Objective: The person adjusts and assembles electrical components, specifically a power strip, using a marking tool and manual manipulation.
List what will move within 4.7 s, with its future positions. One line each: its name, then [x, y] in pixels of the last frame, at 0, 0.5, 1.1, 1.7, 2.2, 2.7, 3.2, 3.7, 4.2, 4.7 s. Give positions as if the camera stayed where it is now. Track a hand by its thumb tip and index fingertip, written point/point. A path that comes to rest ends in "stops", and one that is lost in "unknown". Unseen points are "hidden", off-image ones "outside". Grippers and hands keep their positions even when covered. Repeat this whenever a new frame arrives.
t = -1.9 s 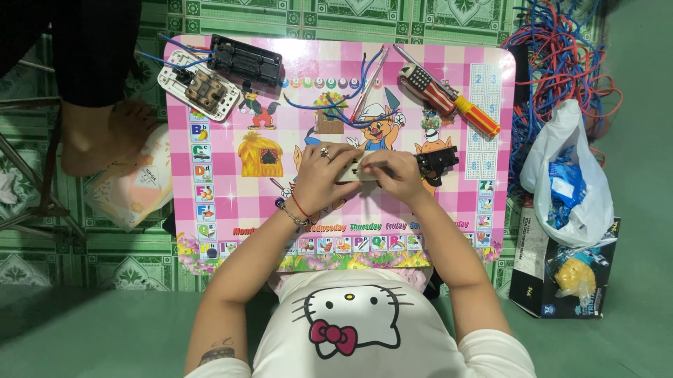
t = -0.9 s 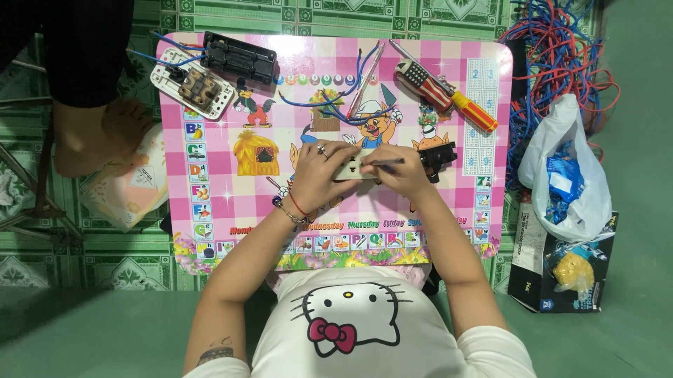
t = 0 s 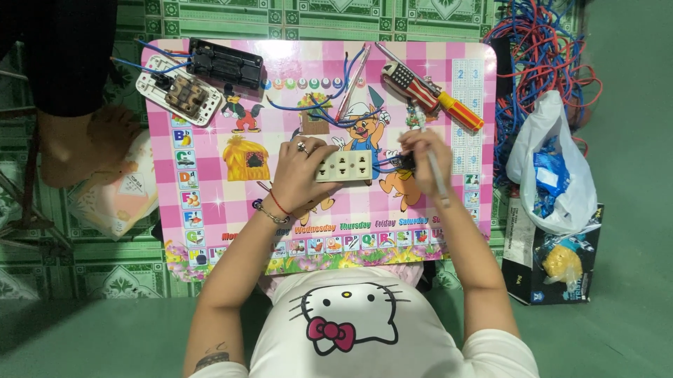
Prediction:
thin metal tool: [435, 172] [442, 157] [379, 147] [371, 162] [384, 154] [375, 163] [369, 163] [353, 168] [351, 172] [349, 176]
small black breaker switch: [410, 162] [417, 164] [433, 163] stops
left hand: [338, 186]/[336, 148] [336, 188]/[337, 149] [350, 188]/[345, 149] [344, 185]/[339, 148] [344, 201]/[337, 144] [340, 163]/[352, 111] [367, 171]/[384, 166] [361, 171]/[356, 157] [356, 184]/[358, 174] [361, 176]/[358, 164]
right hand: [421, 140]/[407, 142] [424, 150]/[402, 143] [350, 158]/[345, 167] [344, 165]/[343, 167] [357, 164]/[349, 170] [345, 169]/[339, 159] [346, 170]/[343, 160] [346, 170]/[346, 176] [341, 186]/[344, 170] [345, 180]/[348, 175]

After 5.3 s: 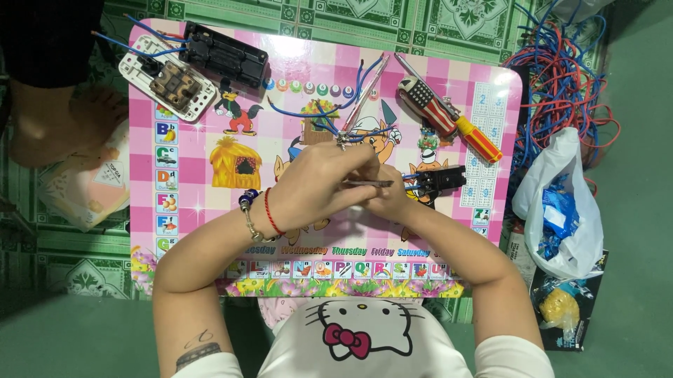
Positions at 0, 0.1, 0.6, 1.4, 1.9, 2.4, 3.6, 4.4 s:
thin metal tool: [368, 183] [366, 180] [393, 161] [417, 160] stops
left hand: [376, 191]/[372, 173] [375, 186]/[374, 161] [355, 178]/[354, 160] [351, 185]/[336, 171] [347, 177]/[340, 177] [346, 182]/[341, 175] [339, 187]/[330, 186] [317, 160]/[321, 142]
right hand: [345, 197]/[349, 178] [364, 174]/[352, 163] [365, 174]/[356, 165] [386, 166]/[379, 163] [384, 165]/[376, 162] [384, 165]/[376, 163] stops

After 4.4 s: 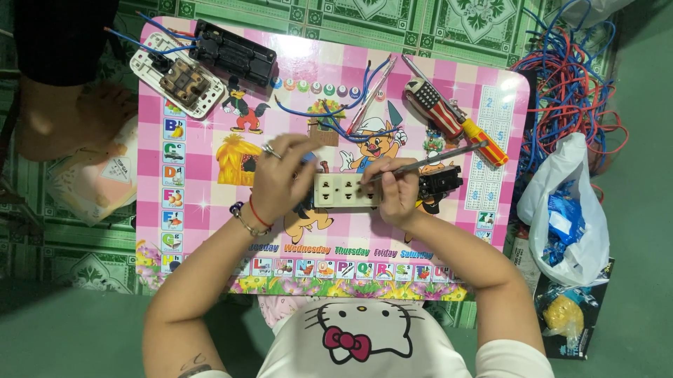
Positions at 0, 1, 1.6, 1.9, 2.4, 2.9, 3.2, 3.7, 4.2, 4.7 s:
thin metal tool: [423, 163] [387, 180] [357, 181] hidden hidden hidden hidden [368, 179] [382, 180] [384, 180]
left hand: [319, 162]/[323, 144] [345, 204]/[352, 169] [351, 190]/[367, 149] [379, 187]/[389, 182] [386, 186]/[381, 183] [357, 191]/[384, 179] [380, 186]/[383, 183] [383, 191]/[385, 172] [367, 182]/[388, 176] [371, 182]/[390, 182]
right hand: [390, 170]/[383, 169] [364, 184]/[356, 180] [354, 188]/[341, 178] [357, 193]/[344, 180] [349, 189]/[354, 184] [351, 183]/[355, 187] [351, 196]/[350, 183] [353, 191]/[349, 182] [349, 182]/[350, 174] [350, 182]/[354, 172]

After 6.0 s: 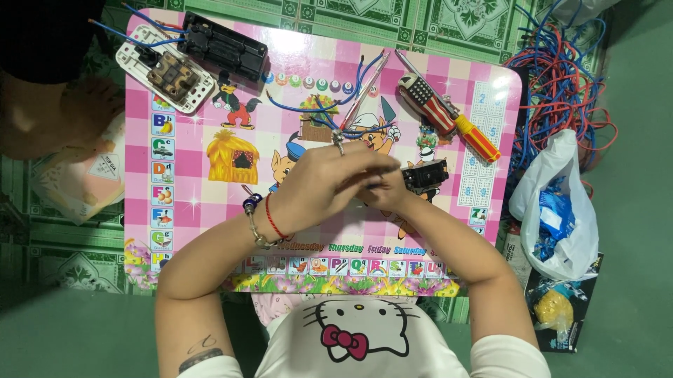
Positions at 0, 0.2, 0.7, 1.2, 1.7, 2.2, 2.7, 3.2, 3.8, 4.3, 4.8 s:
thin metal tool: [372, 184] [368, 176] [369, 181] [356, 178] [369, 170] [372, 142] [315, 168] [316, 168] [308, 122] [296, 177] [292, 175]
left hand: [374, 176]/[390, 164] [373, 179]/[374, 167] [375, 190]/[373, 173] [369, 182]/[372, 177] [365, 177]/[375, 164] [364, 153]/[386, 126] [333, 175]/[338, 174] [333, 176]/[338, 172] [323, 129]/[321, 123] [328, 197]/[325, 161] [327, 200]/[326, 164]
right hand: [347, 172]/[348, 181] [349, 184]/[349, 171] [372, 190]/[351, 167] [389, 149]/[361, 155] [380, 154]/[357, 158] [385, 151]/[360, 159] [394, 147]/[361, 151] [413, 148]/[368, 143] [404, 152]/[372, 143] [354, 196]/[352, 164] [355, 193]/[353, 160]

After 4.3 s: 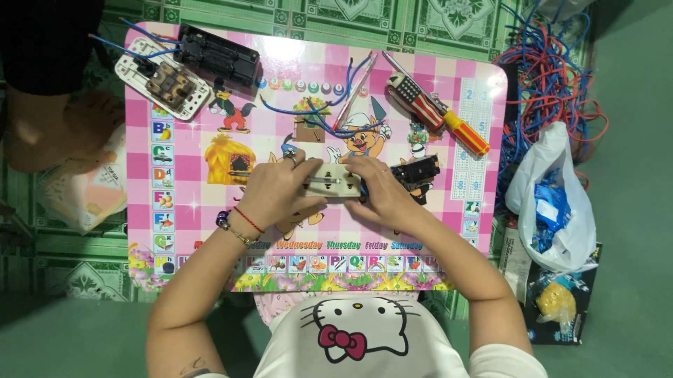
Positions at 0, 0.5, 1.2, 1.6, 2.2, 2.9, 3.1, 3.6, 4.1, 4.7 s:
cream power strip cover: [328, 181] [327, 184] [283, 153] [255, 138] [242, 131] stops
thin metal tool: [289, 181] [286, 179] [232, 161] [212, 162] [292, 211] [354, 171] [361, 177] [366, 178] [367, 184] hidden
black power strip base: hidden hidden [323, 184] [270, 175] stops
small black breaker switch: [416, 170] [416, 170] [416, 170] [405, 173] [367, 190] [368, 195] stops
left hand: [322, 200]/[318, 163] [322, 202]/[319, 167] [280, 176]/[263, 141] [261, 162]/[233, 130] [295, 220]/[307, 213] [367, 181]/[366, 172] [369, 185]/[367, 181] [368, 183]/[380, 174] [366, 184]/[363, 181] [359, 190]/[376, 177]
right hand: [348, 198]/[345, 165] [350, 195]/[347, 162] [337, 203]/[349, 151] [409, 195]/[401, 146] [353, 205]/[357, 166] [357, 204]/[360, 179] stops

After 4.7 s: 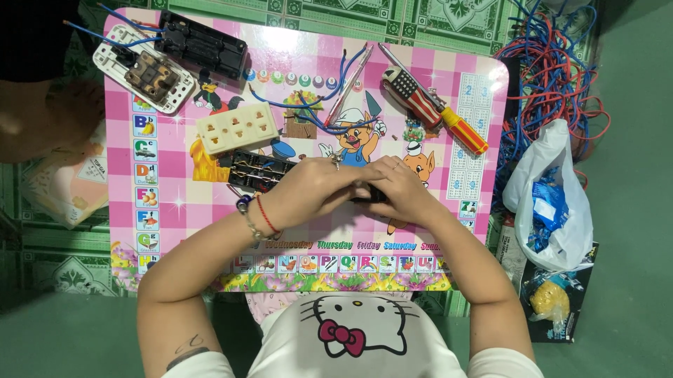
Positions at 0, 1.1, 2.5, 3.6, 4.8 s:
thin metal tool: hidden [289, 238] hidden hidden [452, 165]
black power strip base: [263, 172] [263, 172] [241, 173] [250, 171] [254, 172]
left hand: [355, 186]/[373, 173] [326, 216]/[366, 207] [286, 198]/[301, 194] [358, 253]/[373, 252] [328, 170]/[351, 158]
right hand: [358, 200]/[360, 179] [357, 204]/[356, 175] [307, 234]/[305, 224] [334, 266]/[334, 255] [440, 168]/[425, 175]

